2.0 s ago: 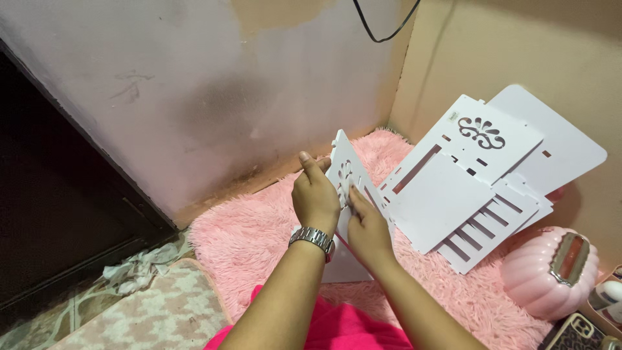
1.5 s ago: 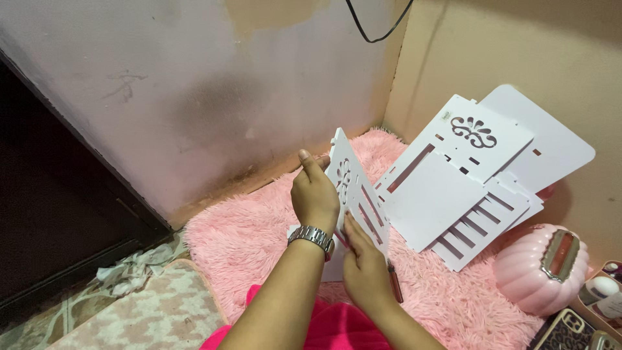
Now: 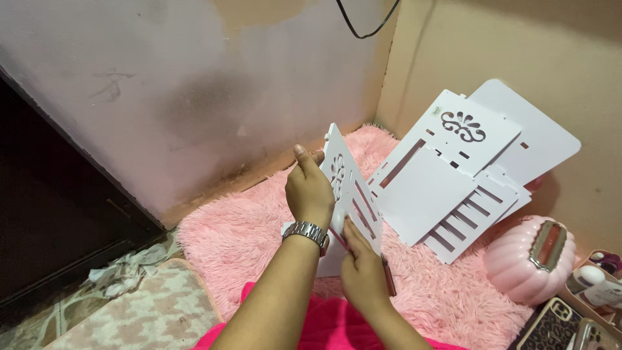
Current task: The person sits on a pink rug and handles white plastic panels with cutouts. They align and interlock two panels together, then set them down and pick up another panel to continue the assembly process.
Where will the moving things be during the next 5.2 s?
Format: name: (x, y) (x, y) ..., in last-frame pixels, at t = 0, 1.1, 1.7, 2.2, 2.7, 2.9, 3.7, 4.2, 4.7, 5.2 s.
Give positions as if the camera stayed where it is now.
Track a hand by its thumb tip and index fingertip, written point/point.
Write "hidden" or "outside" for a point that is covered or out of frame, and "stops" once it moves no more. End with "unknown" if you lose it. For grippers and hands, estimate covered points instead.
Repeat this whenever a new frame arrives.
white slotted panel with floral cutout: (352, 194) (355, 195) (354, 190) (351, 194) (353, 187) (354, 187) (346, 199) (337, 203) (344, 203) (348, 203)
crumpled white wipe: hidden hidden hidden (356, 215) (357, 212) (357, 211) (359, 206) (356, 192) (353, 177) (375, 197)
right hand: (352, 253)/(345, 220) (359, 264)/(359, 230) (348, 230)/(341, 197) (363, 240)/(362, 214) (343, 216)/(339, 186) (341, 207)/(335, 174) (366, 221)/(364, 196) (351, 194)/(345, 167) (359, 183)/(355, 163) (374, 200)/(372, 196)

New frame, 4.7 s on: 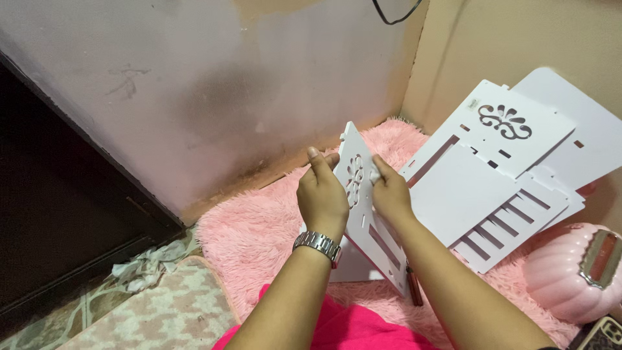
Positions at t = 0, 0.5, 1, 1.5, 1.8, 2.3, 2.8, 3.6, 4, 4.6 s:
white slotted panel with floral cutout: (366, 206) (371, 206) (370, 211) (366, 213) (368, 212) (373, 188) (377, 206) (381, 212) (364, 211) (347, 213)
crumpled white wipe: (374, 175) (396, 196) (375, 158) (361, 158) (376, 179) (365, 197) (390, 232) (435, 275) (429, 266) hidden
left hand: (312, 148)/(337, 159) (316, 148)/(341, 159) (318, 148)/(341, 159) (319, 146)/(342, 157) (320, 146)/(343, 157) (322, 145)/(345, 155) (325, 146)/(346, 154) (323, 145)/(342, 158) (317, 160)/(313, 158) (292, 174)/(289, 173)
right hand: (380, 181)/(376, 159) (396, 199)/(394, 195) (376, 163)/(368, 161) (361, 165)/(361, 154) (374, 186)/(371, 184) (363, 208)/(359, 196) (389, 237)/(385, 235) (444, 265)/(449, 258) (444, 262)/(451, 254) (419, 254)/(421, 245)

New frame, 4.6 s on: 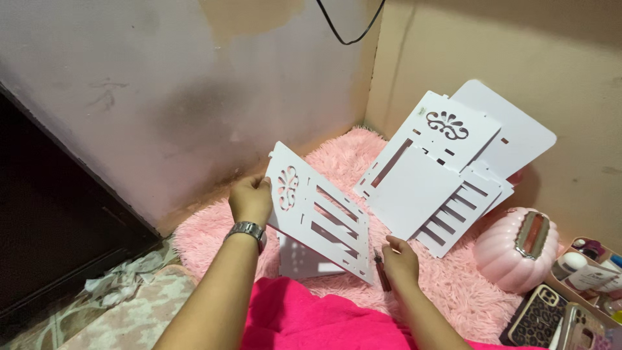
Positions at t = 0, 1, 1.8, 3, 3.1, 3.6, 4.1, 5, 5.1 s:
white slotted panel with floral cutout: (319, 211) (263, 195) (252, 220) (268, 248) (269, 247) (268, 249) stops
small white panel with round hole: (309, 260) (309, 260) (317, 238) (324, 237) (324, 236) (331, 231) (367, 232) (402, 208) (396, 207)
left hand: (267, 178)/(264, 178) (214, 162)/(210, 160) (183, 210)/(181, 210) (222, 268)/(214, 275) (228, 257)/(215, 263) (280, 228)/(274, 228) (311, 226)/(312, 233) (339, 226)/(339, 230) (338, 227)/(337, 231)
right hand: (386, 247)/(388, 239) (362, 253)/(369, 246) (364, 249)/(370, 244) (364, 251)/(364, 250) (363, 251)/(362, 249) (374, 243)/(370, 240) (412, 239)/(409, 235) (437, 210)/(430, 210) (433, 209)/(426, 207)

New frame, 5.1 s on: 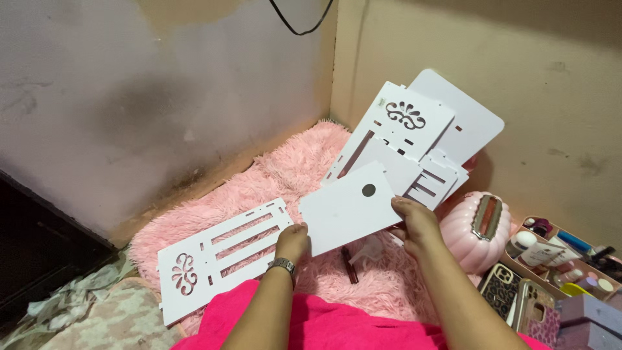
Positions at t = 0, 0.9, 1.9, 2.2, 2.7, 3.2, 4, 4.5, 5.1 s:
small white panel with round hole: (348, 208) (323, 200) (324, 202) (321, 202) (318, 202) (314, 209) (308, 220) (301, 231) (301, 233)
left hand: (305, 225)/(305, 229) (293, 218)/(301, 225) (258, 203)/(278, 217) (252, 200)/(272, 215) (253, 206)/(273, 219) (262, 214)/(278, 230) (259, 222)/(269, 236) (255, 232)/(261, 241) (251, 228)/(264, 239)
right hand: (397, 201)/(391, 199) (357, 187)/(353, 185) (370, 193)/(362, 191) (369, 195)/(360, 193) (354, 192)/(354, 188) (342, 191)/(348, 181) (338, 226)/(344, 209) (334, 239)/(340, 225) (300, 262)/(298, 232)

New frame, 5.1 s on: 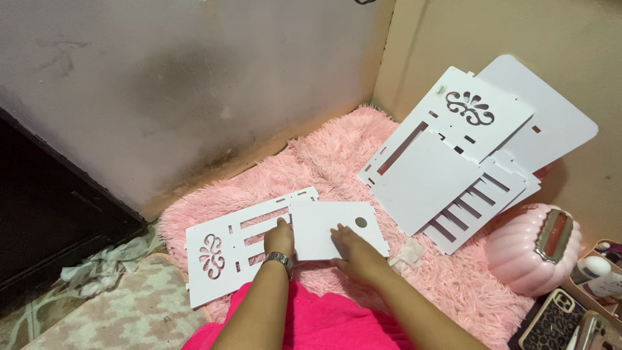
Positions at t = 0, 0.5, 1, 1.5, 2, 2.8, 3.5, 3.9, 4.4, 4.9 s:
white slotted panel with floral cutout: (255, 241) (255, 241) (255, 241) (255, 241) (257, 240) (259, 234) (257, 240) (246, 226) (229, 200) (253, 186)
small white panel with round hole: (334, 230) (340, 228) (341, 228) (342, 227) (344, 228) (350, 230) stops
left hand: (281, 218)/(292, 231) (281, 213)/(292, 231) (267, 216)/(273, 231) (232, 236)/(224, 246) (224, 244)/(208, 255) (218, 249)/(198, 261) (207, 246)/(199, 258) (190, 220)/(185, 229) (180, 165)/(173, 167) (228, 126)/(215, 119)
right hand: (333, 263)/(332, 229) (333, 269)/(326, 236) (333, 257)/(329, 239) (332, 256)/(329, 240) (334, 256)/(330, 240) (307, 251)/(305, 241) (291, 261)/(289, 261) (281, 261)/(269, 245) (261, 250)/(253, 224) (271, 239)/(269, 215)

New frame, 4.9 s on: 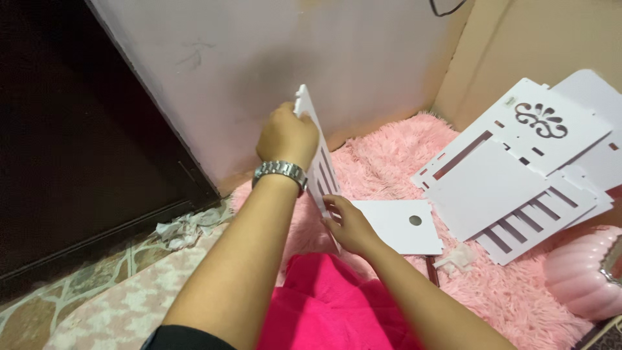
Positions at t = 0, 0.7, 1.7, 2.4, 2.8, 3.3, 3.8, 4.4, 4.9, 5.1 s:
white slotted panel with floral cutout: (319, 167) (344, 173) (343, 171) (337, 176) (337, 172) (342, 169) (341, 172) (335, 174) (309, 179) (295, 192)
small white panel with round hole: (394, 227) (394, 227) (394, 227) (391, 226) (388, 228) (384, 227) (383, 229) (381, 225) (385, 211) (386, 204)
left hand: (305, 114)/(293, 108) (328, 122)/(333, 126) (364, 139)/(364, 114) (343, 139)/(334, 120) (332, 137)/(325, 119) (332, 140)/(327, 121) (330, 140)/(326, 122) (321, 142)/(317, 123) (271, 147)/(262, 129) (243, 164)/(233, 155)
right hand: (324, 220)/(323, 199) (329, 218)/(348, 177) (339, 214)/(343, 195) (353, 231)/(369, 199) (405, 236)/(413, 218) (413, 234)/(429, 219) (413, 229)/(433, 217) (420, 217)/(419, 217) (419, 200)/(420, 197) (419, 192)/(423, 188)

